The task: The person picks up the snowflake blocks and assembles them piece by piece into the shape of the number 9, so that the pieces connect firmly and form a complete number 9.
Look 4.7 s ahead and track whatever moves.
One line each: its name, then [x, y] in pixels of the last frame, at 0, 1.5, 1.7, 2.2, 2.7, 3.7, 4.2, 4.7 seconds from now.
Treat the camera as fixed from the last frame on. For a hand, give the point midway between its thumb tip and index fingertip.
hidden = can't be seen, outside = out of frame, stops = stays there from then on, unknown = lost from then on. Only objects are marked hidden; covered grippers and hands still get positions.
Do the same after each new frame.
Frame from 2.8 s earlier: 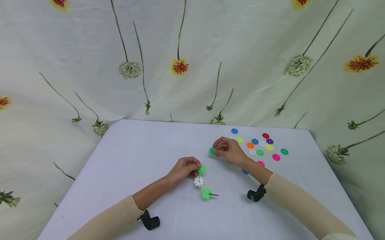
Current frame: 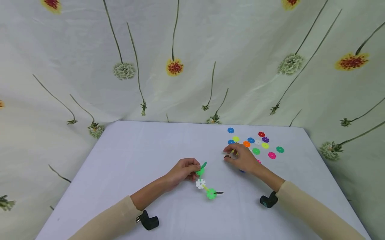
chain of linked snowflake blocks: [200, 183] [195, 183] [196, 184] [197, 185] [197, 186] [199, 189] [206, 193] [207, 196]
dark green snowflake block: [203, 165] [202, 167] [202, 167] [204, 168] [204, 169] [206, 172] [206, 173] [205, 175]
brown snowflake block: [227, 157] [225, 160] [223, 161] [214, 163] [210, 165] [209, 167] stops
right hand: [216, 156] [216, 158] [214, 157] [206, 159] [203, 161] [202, 164] stops

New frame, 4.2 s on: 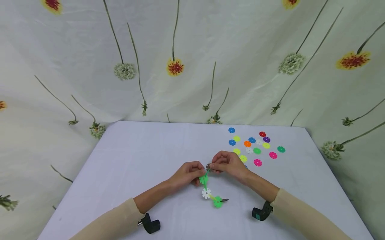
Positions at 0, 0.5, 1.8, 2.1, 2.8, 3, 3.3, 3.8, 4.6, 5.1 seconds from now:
chain of linked snowflake blocks: [206, 193] [207, 196] [207, 196] [206, 197] [206, 196] [206, 196] [206, 197] [205, 197] [207, 198] [213, 203]
dark green snowflake block: [207, 173] [206, 175] [204, 176] [204, 177] [203, 176] [203, 176] [203, 177] [203, 177] [204, 178] [205, 183]
brown snowflake block: [209, 167] [209, 169] [207, 170] [207, 170] [206, 169] [206, 169] [206, 170] [206, 171] [207, 172] [208, 177]
blue snowflake block: [245, 167] [245, 167] [245, 167] [244, 167] [233, 166] [228, 166] [221, 169] [214, 169] [210, 170] [210, 173]
right hand: [204, 164] [202, 165] [237, 169] [237, 168] [226, 165] [221, 165] [214, 167] [208, 167] [205, 169] [205, 171]

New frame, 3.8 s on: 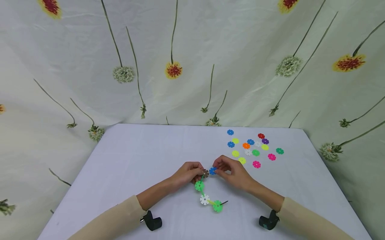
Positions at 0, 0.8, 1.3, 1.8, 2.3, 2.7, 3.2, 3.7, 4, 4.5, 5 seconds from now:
chain of linked snowflake blocks: [205, 199] [206, 200] [212, 205] [209, 204] stops
yellow snowflake block: [242, 161] [242, 161] [242, 161] [242, 161] [242, 161] [241, 159] [242, 159] [239, 158] [234, 160] [223, 164] [217, 168]
right hand: [207, 169] [204, 171] [204, 173] [213, 170] [231, 161] [234, 158] [234, 158] [231, 157] [227, 157] [215, 162] [209, 164]

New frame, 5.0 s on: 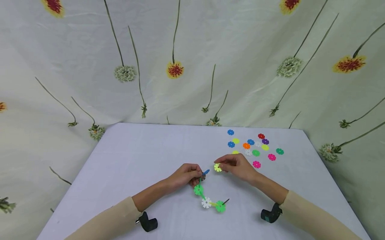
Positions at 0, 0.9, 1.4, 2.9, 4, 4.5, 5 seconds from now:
chain of linked snowflake blocks: [206, 203] [207, 204] [211, 205] stops
yellow snowflake block: [218, 167] [213, 170] [211, 169] [208, 169] stops
right hand: [209, 163] [203, 166] [204, 163] [215, 156] [223, 143] stops

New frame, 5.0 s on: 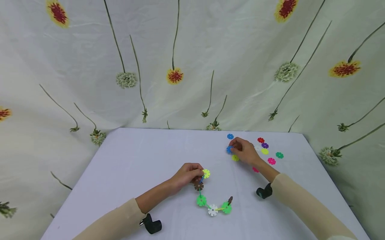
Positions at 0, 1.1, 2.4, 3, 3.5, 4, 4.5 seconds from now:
chain of linked snowflake blocks: [212, 211] [213, 211] [213, 213] [215, 212] [218, 210] stops
blue snowflake block: [230, 150] [219, 165] [210, 170] stops
right hand: [223, 147] [212, 162] [204, 167] stops

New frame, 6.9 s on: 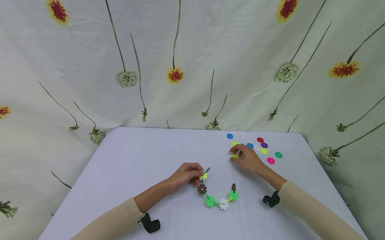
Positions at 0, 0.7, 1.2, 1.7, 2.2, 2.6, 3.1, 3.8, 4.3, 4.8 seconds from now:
chain of linked snowflake blocks: [223, 204] [223, 205] [223, 203] [224, 205] [223, 207] [222, 208] [223, 210] [220, 214] [222, 208] [218, 211]
yellow snowflake block: [235, 156] [234, 156] [227, 158] [219, 165] [214, 168] [214, 169] [215, 171] [217, 174] [216, 169] [217, 170]
right hand: [223, 155] [225, 154] [220, 155] [211, 161] [207, 164] [206, 165] [207, 167] [208, 169] [208, 166] [208, 165]

